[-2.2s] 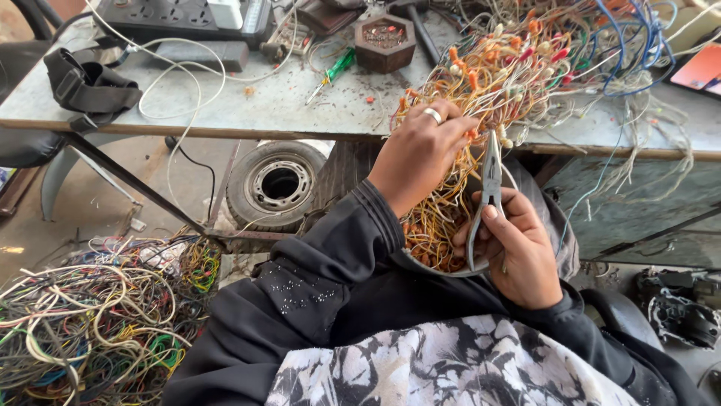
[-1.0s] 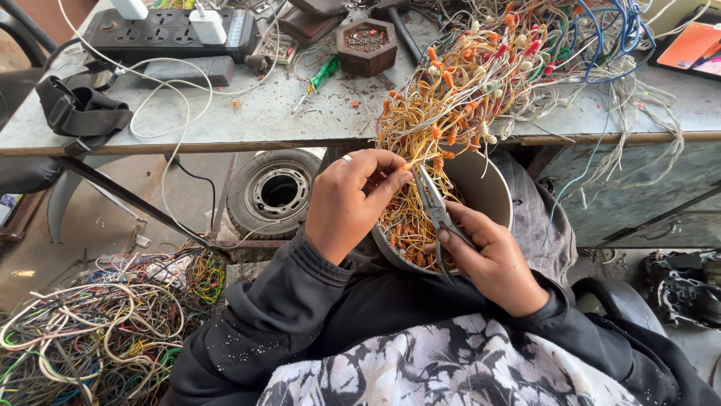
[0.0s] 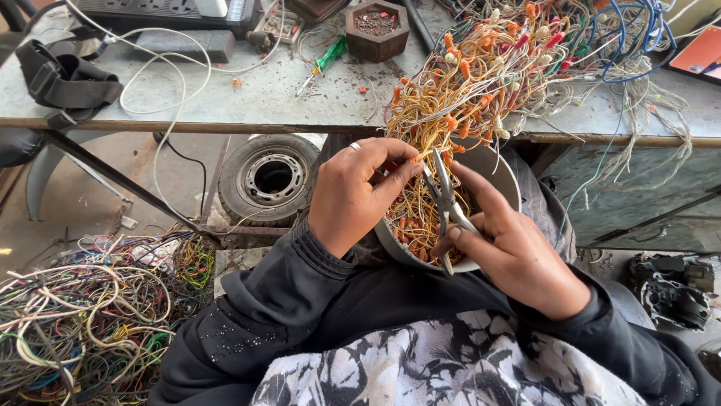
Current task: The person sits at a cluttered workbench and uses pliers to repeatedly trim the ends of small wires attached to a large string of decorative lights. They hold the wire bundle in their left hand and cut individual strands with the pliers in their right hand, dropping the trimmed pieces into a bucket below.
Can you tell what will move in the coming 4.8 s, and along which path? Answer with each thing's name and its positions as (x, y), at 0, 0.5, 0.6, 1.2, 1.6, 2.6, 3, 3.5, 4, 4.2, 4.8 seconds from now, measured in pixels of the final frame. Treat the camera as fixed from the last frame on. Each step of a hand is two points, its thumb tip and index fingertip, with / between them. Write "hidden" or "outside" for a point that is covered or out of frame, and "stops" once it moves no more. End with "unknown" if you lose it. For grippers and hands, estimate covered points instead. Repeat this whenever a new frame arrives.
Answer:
needle-nose pliers: (446, 200) (440, 196) (439, 194) (445, 194) (448, 193) (475, 187) (479, 188) (435, 207) (429, 207) stops
small orange light socket: (416, 159) (423, 192) (422, 193) (426, 189) (433, 198) hidden hidden hidden hidden hidden hidden
small orange light socket: hidden hidden hidden hidden hidden hidden hidden (424, 157) (418, 199) (415, 194) (414, 200)
left hand: (418, 166)/(412, 155) (423, 195)/(420, 182) (423, 197)/(421, 182) (427, 196)/(423, 184) (433, 205)/(427, 191) (426, 147)/(437, 131) (451, 140)/(457, 127) (423, 162)/(417, 152) (417, 205)/(417, 191) (414, 199)/(412, 187) (415, 205)/(414, 193)
right hand: (454, 232)/(453, 159) (445, 216)/(448, 187) (444, 216)/(449, 187) (443, 212)/(463, 183) (432, 228)/(429, 204) (473, 204)/(447, 191) (479, 203)/(450, 187) (436, 222)/(425, 222) (432, 222)/(411, 217) stops

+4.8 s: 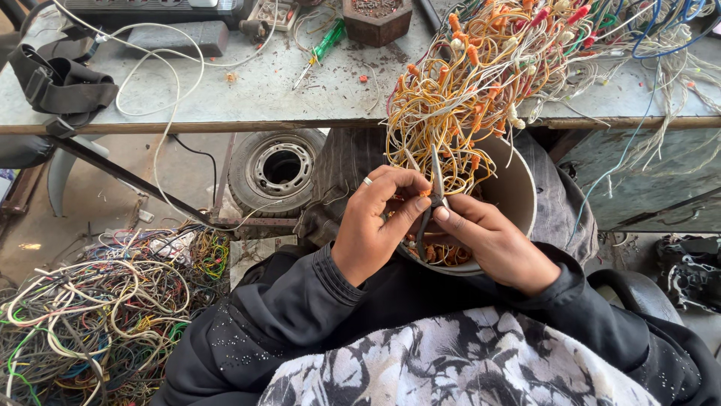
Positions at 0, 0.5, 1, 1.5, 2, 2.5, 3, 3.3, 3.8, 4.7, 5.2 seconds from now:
needle-nose pliers: (437, 197) (443, 199) (442, 205) (447, 208) (445, 209) (456, 209) (473, 182) (476, 177) (493, 167) (439, 201) (429, 206)
small orange light socket: (425, 194) (432, 197) (431, 200) (437, 206) (436, 204) (450, 212) (433, 197) hidden hidden hidden hidden
left hand: (425, 198)/(424, 186) (429, 202)/(424, 190) (427, 207)/(423, 193) (433, 212)/(429, 197) (434, 210)/(427, 197) (447, 220)/(443, 202) (433, 204)/(427, 194) (431, 209)/(434, 190) (433, 168)/(435, 156) (405, 153)/(410, 131) (400, 152)/(407, 138)
right hand: (444, 211)/(422, 208) (437, 226)/(426, 210) (438, 231)/(426, 223) (431, 239)/(428, 227) (433, 244)/(419, 215) (432, 243)/(429, 231) (455, 210)/(452, 183) (476, 190)/(458, 185) (511, 203)/(496, 180) (462, 223)/(443, 213) (452, 226)/(435, 217)

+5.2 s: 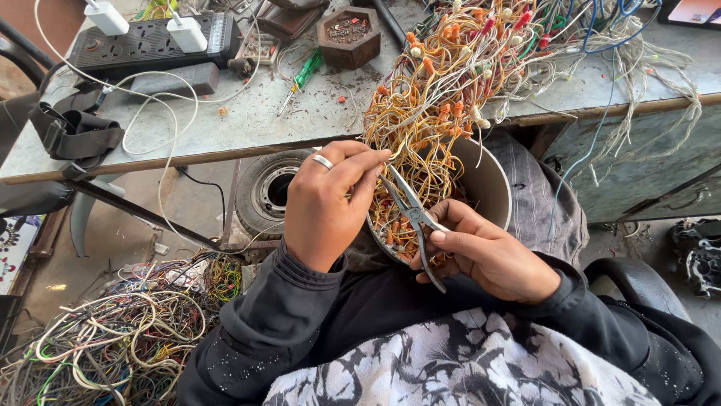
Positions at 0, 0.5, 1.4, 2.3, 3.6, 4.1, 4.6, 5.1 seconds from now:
needle-nose pliers: (417, 215) (417, 210) (414, 200) (419, 196) (421, 195) (422, 198) (433, 187) (459, 184)
small orange light socket: (383, 161) (396, 179) (400, 188) (404, 188) (406, 189) (408, 191) (403, 191) hidden
left hand: (379, 167)/(383, 153) (395, 183)/(390, 171) (394, 195)/(392, 185) (393, 193)/(395, 188) (399, 198)/(396, 191) (401, 200)/(398, 190) (401, 199)/(402, 186) (403, 165)/(416, 155)
right hand: (439, 233)/(424, 226) (440, 231)/(427, 221) (429, 221)/(418, 208) (416, 227)/(425, 206) (420, 231)/(421, 205) (429, 216)/(424, 211) (438, 216)/(437, 203) (458, 209)/(457, 194)

